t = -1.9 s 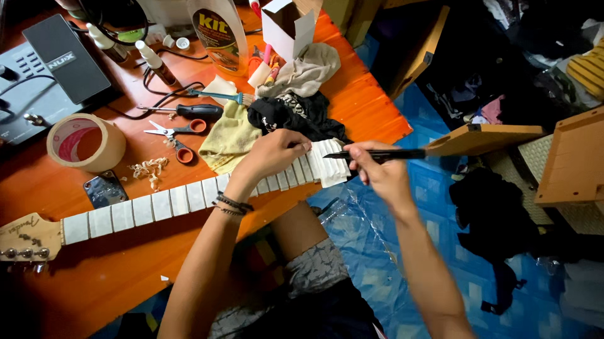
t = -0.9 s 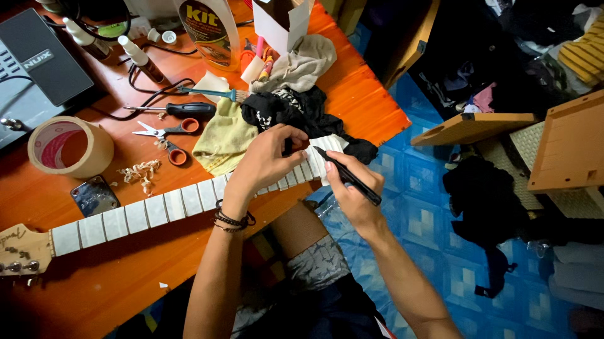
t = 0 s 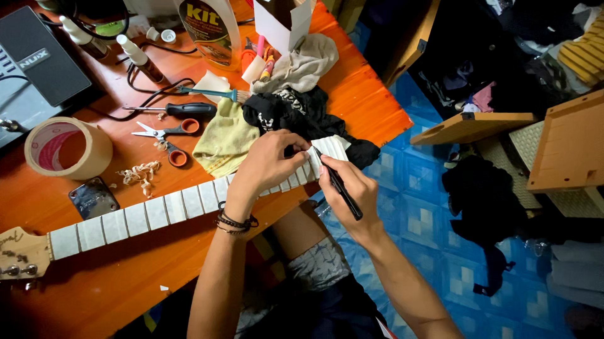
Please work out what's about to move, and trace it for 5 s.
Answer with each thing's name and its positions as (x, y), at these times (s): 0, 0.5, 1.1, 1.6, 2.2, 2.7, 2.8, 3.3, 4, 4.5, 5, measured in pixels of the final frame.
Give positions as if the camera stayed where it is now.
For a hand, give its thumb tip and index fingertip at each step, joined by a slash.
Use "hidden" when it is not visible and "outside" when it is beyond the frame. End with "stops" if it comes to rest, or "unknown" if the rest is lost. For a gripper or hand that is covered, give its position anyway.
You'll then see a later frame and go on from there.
black pen-style craft knife: (339, 185) (338, 184) (338, 177) (340, 171) (338, 181) (338, 191) (338, 192) (340, 199) (342, 205) (345, 214) (348, 225)
left hand: (306, 157)/(308, 151) (308, 149)/(307, 151) stops
right hand: (323, 167)/(320, 158) (322, 166)/(320, 160) (323, 160)/(320, 154) (326, 156)/(320, 153) (325, 163)/(320, 158) (323, 171)/(321, 167) (322, 172)/(321, 166) (324, 179)/(323, 173) (327, 182)/(325, 175) (329, 191)/(327, 182) (333, 201)/(331, 192)

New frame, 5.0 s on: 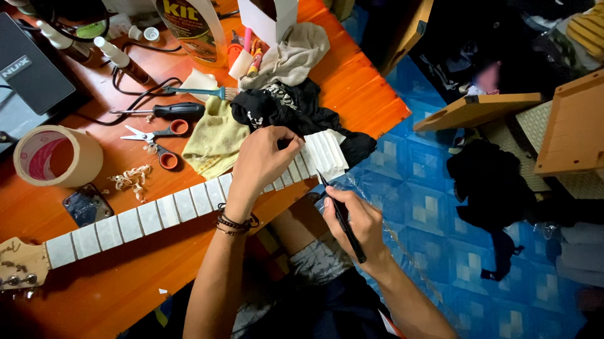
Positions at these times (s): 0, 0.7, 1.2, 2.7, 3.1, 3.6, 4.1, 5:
black pen-style craft knife: (343, 222) (344, 226) (347, 232) (342, 228) (341, 228) (348, 234) (354, 230) (349, 193)
left hand: (298, 142)/(299, 146) (300, 142)/(300, 148) (300, 141)/(300, 148) (299, 141)/(302, 146) (299, 141)/(302, 145) (301, 142)/(301, 145) (298, 155)/(304, 145) (319, 186)/(327, 187)
right hand: (327, 198)/(324, 189) (328, 203)/(325, 196) (331, 208)/(328, 203) (328, 205)/(326, 199) (327, 205)/(324, 199) (330, 211)/(330, 205) (338, 208)/(341, 199) (321, 177)/(329, 176)

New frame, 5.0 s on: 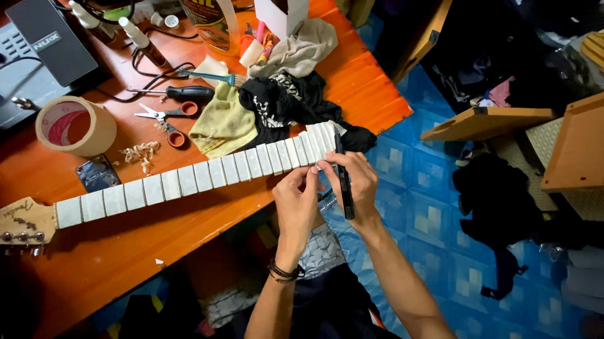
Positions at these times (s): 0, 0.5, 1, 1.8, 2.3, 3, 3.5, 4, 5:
black pen-style craft knife: (343, 179) (344, 179) (343, 174) (345, 175) (367, 185) (363, 176) (366, 171) (367, 158) (390, 163)
left hand: (315, 169)/(323, 172) (316, 173)/(323, 175) (316, 171)/(322, 173) (316, 171)/(319, 170) (317, 173)/(320, 173) (317, 173)/(320, 173) (317, 172)/(320, 173) (318, 173)/(321, 173) (313, 182)/(316, 185)
right hand: (318, 162)/(326, 161) (319, 162)/(325, 162) (320, 161)/(326, 158) (321, 162)/(325, 158) (340, 178)/(345, 163) (333, 176)/(326, 175) (338, 174)/(333, 173) (337, 167)/(333, 163) (364, 171)/(361, 166)

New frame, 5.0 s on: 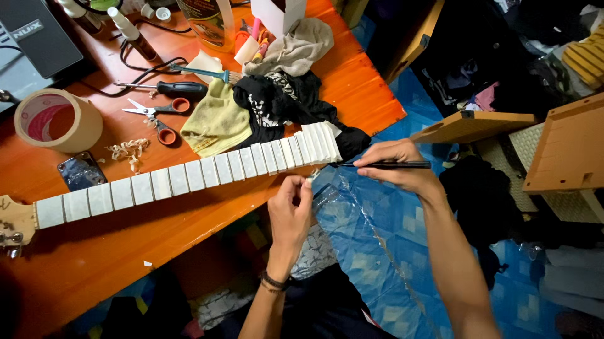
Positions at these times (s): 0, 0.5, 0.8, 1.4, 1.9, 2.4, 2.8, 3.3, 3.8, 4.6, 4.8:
black pen-style craft knife: (383, 165) (401, 193) (399, 206) (386, 211) (383, 213) (379, 213) (378, 209) (381, 210) (385, 211) (358, 161) (353, 155)
small scrap of masking tape: (312, 177) (287, 193) hidden hidden hidden hidden hidden hidden (227, 117) (227, 122) (227, 122)
left hand: (307, 184)/(310, 186) (286, 198)/(282, 202) (234, 146)/(222, 158) (222, 121)/(210, 119) (212, 126)/(219, 109) (224, 121)/(218, 115) (219, 124)/(225, 107) (207, 124)/(212, 121) (233, 127)/(234, 114) (296, 121)/(298, 124) (294, 114)/(300, 118)
right hand: (357, 173)/(355, 167) (372, 199)/(371, 192) (373, 210)/(373, 203) (363, 213)/(362, 206) (361, 215)/(361, 206) (358, 214)/(358, 207) (362, 207)/(360, 199) (365, 205)/(364, 198) (367, 203)/(366, 196) (335, 146)/(338, 138) (330, 140)/(334, 132)

